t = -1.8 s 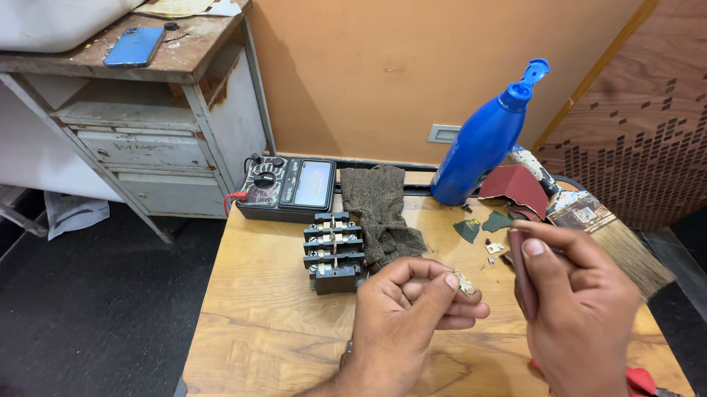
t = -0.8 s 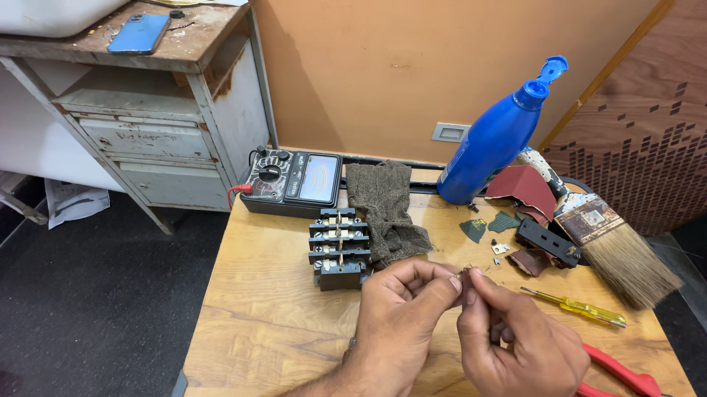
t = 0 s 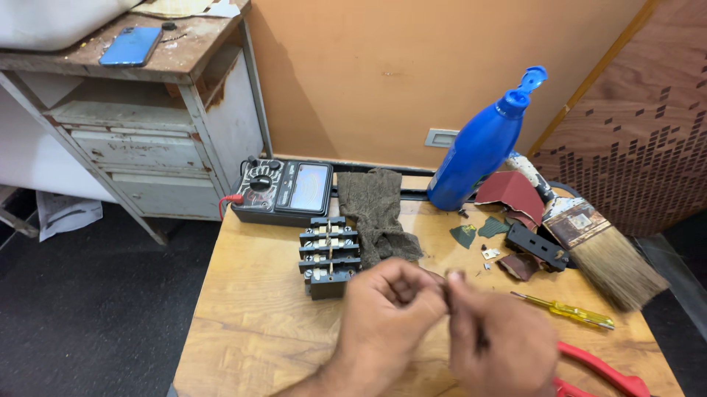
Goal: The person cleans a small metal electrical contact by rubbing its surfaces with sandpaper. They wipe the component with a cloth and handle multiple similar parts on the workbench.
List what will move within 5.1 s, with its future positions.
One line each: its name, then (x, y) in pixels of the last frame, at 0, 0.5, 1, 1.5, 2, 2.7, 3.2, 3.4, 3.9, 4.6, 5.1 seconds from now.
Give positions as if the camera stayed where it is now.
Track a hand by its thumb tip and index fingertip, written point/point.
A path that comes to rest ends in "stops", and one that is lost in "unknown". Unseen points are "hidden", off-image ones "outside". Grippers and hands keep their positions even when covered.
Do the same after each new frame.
small brass contact strip: (453, 287) (452, 286) (451, 285) (464, 289) (450, 283) (452, 289) (454, 295) (460, 304) (460, 306) (458, 299) (456, 296)
folded maroon sandpaper strip: (462, 283) (462, 277) (458, 291) (518, 279) (472, 288) (477, 312) (472, 314) (473, 314) (473, 311) (515, 272) (483, 328)
left hand: (441, 293)/(438, 290) (444, 298)/(443, 295) (447, 297)/(444, 288) (446, 288)/(450, 292) (435, 283)/(434, 279) (441, 285)/(439, 285) (445, 290)/(440, 291) (458, 300)/(448, 303) (452, 301)/(446, 298) (448, 290)/(445, 288) (446, 289)/(444, 287)
right hand: (453, 292)/(459, 284) (466, 274)/(479, 267) (467, 288)/(471, 278) (536, 258)/(539, 236) (476, 291)/(475, 250) (483, 301)/(489, 288) (478, 309)/(498, 315) (477, 301)/(499, 311) (478, 296)/(499, 306) (523, 259)/(543, 248) (488, 319)/(492, 283)

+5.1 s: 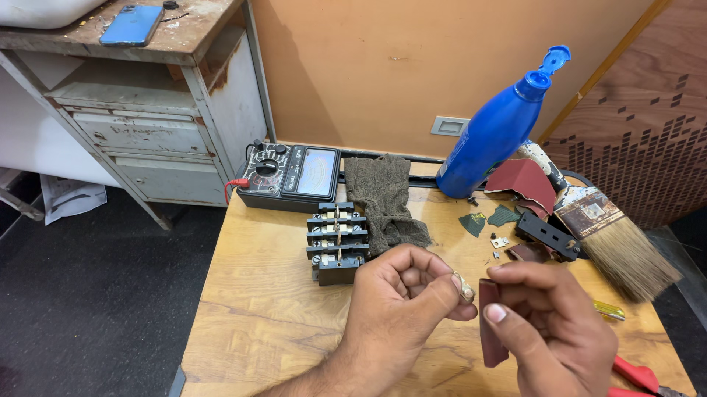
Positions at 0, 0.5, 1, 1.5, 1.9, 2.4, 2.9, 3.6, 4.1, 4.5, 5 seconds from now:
folded maroon sandpaper strip: (492, 322) (483, 322) (473, 315) (465, 316) (477, 303) hidden hidden (490, 306) (494, 306) (491, 295) (483, 299)
left hand: (455, 282)/(452, 279) (459, 287)/(451, 286) (454, 286)/(451, 286) (458, 291)/(452, 289) (462, 294)/(458, 293) (462, 301)/(459, 297) (464, 302)/(461, 300) (454, 280)/(454, 277) (473, 299)/(474, 308) (470, 287)/(478, 294) (464, 294)/(470, 307)
right hand: (497, 313)/(502, 277) (490, 303)/(489, 279) (480, 300)/(487, 282) (476, 288)/(484, 279) (487, 283)/(498, 276) (491, 275)/(500, 264) (485, 276)/(498, 268) (490, 292)/(492, 267) (488, 295)/(478, 276) (496, 286)/(488, 243) (491, 286)/(482, 260)

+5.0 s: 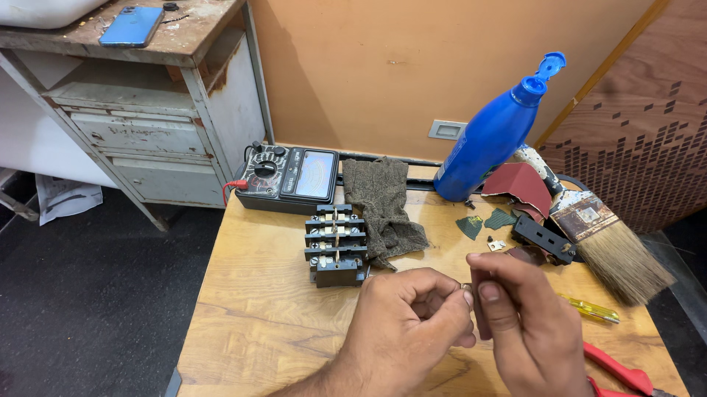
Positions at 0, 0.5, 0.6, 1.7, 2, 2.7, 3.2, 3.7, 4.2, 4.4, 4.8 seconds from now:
small brass contact strip: (466, 287) (460, 284) (460, 292) (477, 302) (472, 303) (472, 309) (462, 294) (465, 285) (460, 282) (469, 299) (462, 307)
folded maroon sandpaper strip: (481, 303) hidden hidden (503, 278) (498, 283) (484, 294) (496, 307) (500, 301) (505, 295) (478, 295) hidden
left hand: (462, 298)/(468, 311) (456, 294)/(460, 309) (458, 301)/(459, 323) (462, 301)/(465, 312) (464, 304)/(462, 313) (462, 302)/(463, 311) (448, 286)/(450, 297) (454, 275)/(460, 268) (457, 293)/(456, 297) (464, 304)/(463, 313) (457, 309)/(454, 320)
right hand: (488, 291)/(480, 264) (473, 289)/(474, 269) (474, 286)/(471, 268) (515, 253)/(502, 234) (489, 284)/(495, 267) (496, 280)/(499, 269) (484, 289)/(472, 270) (480, 297)/(474, 293) (511, 284)/(513, 246) (479, 296)/(479, 263) (474, 295)/(468, 272)

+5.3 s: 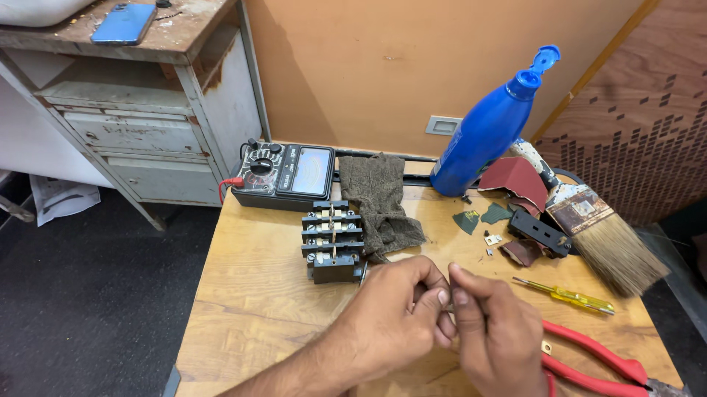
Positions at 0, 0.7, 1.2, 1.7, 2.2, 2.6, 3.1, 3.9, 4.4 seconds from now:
small brass contact strip: (447, 309) (444, 283) (457, 283) (470, 276) (467, 286) (462, 282) (474, 297) (475, 288) (478, 298)
folded maroon sandpaper strip: hidden (454, 303) (456, 311) (476, 292) (480, 299) (471, 305) (486, 286) (500, 287) (493, 285)
left hand: (444, 293)/(445, 308) (436, 268)/(430, 257) (450, 275)/(448, 269) (458, 282)/(467, 287) (459, 294)/(465, 298) (458, 291)/(462, 293) (466, 304)/(471, 307) (459, 295)/(466, 301) (469, 306)/(473, 307)
right hand: (457, 290)/(458, 268) (459, 296)/(467, 257) (465, 289)/(462, 280) (497, 272)/(485, 263) (488, 276)/(494, 268) (483, 280)/(492, 274) (498, 266)/(509, 259) (517, 276)/(532, 270) (503, 271)/(518, 267)

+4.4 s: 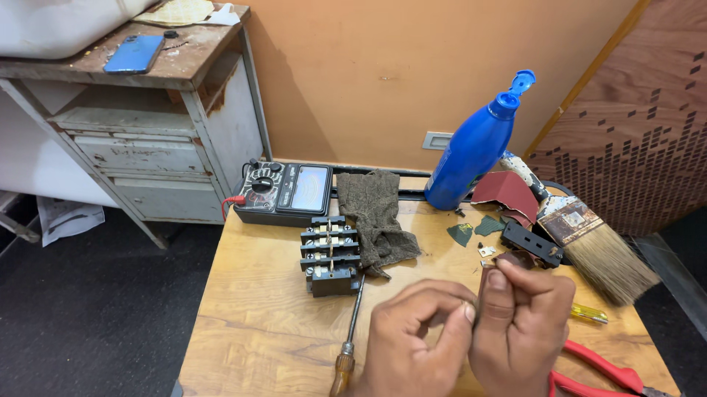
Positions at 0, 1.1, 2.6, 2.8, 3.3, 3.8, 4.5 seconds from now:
small brass contact strip: (473, 305) (462, 291) hidden hidden hidden hidden hidden
folded maroon sandpaper strip: (485, 292) (475, 290) (486, 319) stops
grey-brown cloth rag: (376, 219) (376, 219) (399, 214) (402, 216) (410, 226) (426, 244) (428, 270)
left hand: (464, 313)/(468, 314) (446, 296)/(451, 299) (455, 288)/(414, 260) (429, 283)/(424, 279) (463, 278)/(418, 274) (440, 271)/(425, 247) (412, 248)/(413, 237)
right hand: (497, 280)/(511, 276) (490, 265)/(499, 259) (440, 203)/(439, 200) (449, 196)/(444, 204) (495, 193)/(465, 244) (440, 229)/(427, 227) (427, 245)/(422, 245)

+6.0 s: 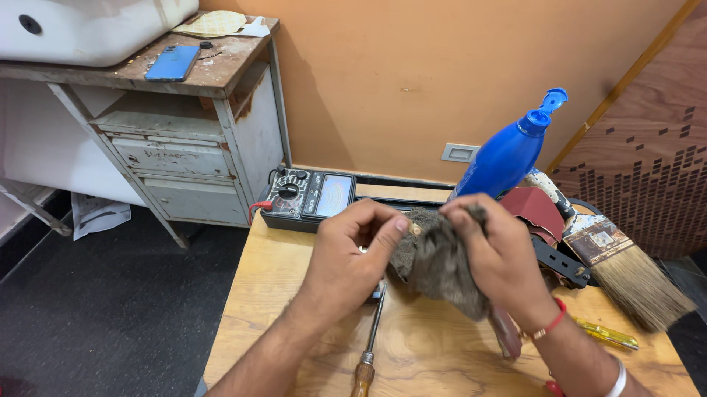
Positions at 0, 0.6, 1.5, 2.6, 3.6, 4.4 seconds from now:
small brass contact strip: (414, 228) (357, 207) (379, 232) (366, 224) (344, 212) hidden
folded maroon sandpaper strip: (505, 332) (505, 332) (505, 332) (505, 332) (594, 281) (515, 333)
grey-brown cloth rag: (440, 259) (396, 213) (410, 215) stops
black plastic contactor cover: (559, 262) (559, 262) (559, 262) (579, 261) (551, 291) hidden
small crumpled maroon sandpaper scrap: (544, 280) (544, 280) (544, 280) (577, 286) (523, 306) (523, 306)
yellow tester screwdriver: (602, 332) (602, 332) (602, 332) (620, 329) (615, 337) hidden
left hand: (404, 222)/(403, 227) (343, 200)/(347, 209) (369, 231)/(368, 233) (355, 223)/(357, 220) (334, 206)/(332, 208) (393, 258)/(395, 245)
right hand: (454, 213)/(448, 213) (406, 254)/(388, 214) (582, 273)/(589, 245) (591, 296)/(584, 256) (604, 311)/(603, 292) (419, 238)/(400, 221)

